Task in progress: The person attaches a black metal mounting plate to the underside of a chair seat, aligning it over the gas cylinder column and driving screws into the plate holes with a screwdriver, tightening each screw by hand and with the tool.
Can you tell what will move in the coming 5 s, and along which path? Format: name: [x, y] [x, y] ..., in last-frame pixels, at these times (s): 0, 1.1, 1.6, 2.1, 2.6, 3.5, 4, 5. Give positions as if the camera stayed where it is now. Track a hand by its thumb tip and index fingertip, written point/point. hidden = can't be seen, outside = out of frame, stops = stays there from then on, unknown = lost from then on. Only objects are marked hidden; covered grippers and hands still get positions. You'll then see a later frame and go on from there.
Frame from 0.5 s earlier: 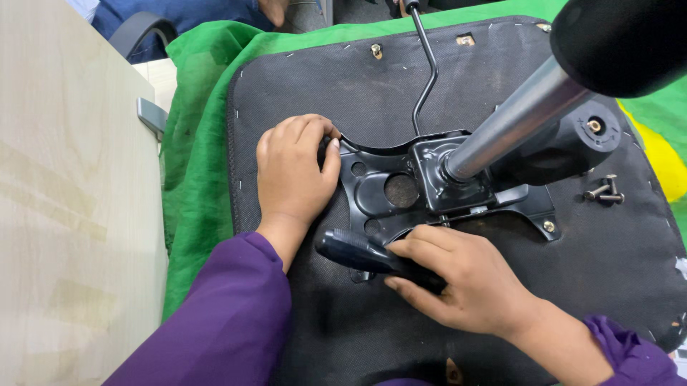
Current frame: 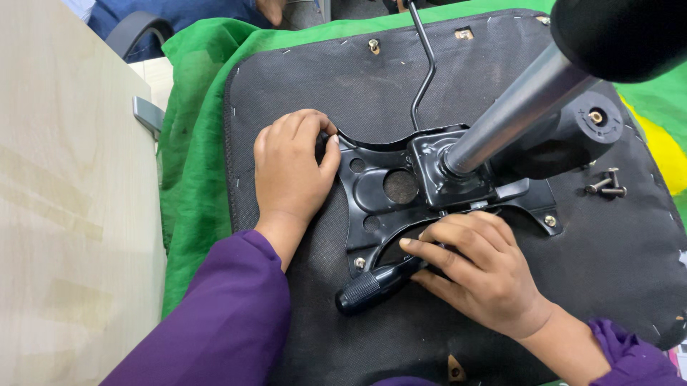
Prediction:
left hand: [334, 141]/[327, 132] [348, 146]/[327, 134] [365, 163]/[336, 125] [371, 176]/[335, 128] [371, 186]/[342, 151] [372, 191]/[345, 158] [368, 189]/[342, 154] [365, 188]/[337, 151]
right hand: [415, 276]/[405, 243] [427, 224]/[445, 166] [422, 218]/[442, 157] [418, 216]/[436, 159] [416, 216]/[446, 161] [429, 213]/[465, 169] [435, 223]/[460, 178] [483, 221]/[479, 186]

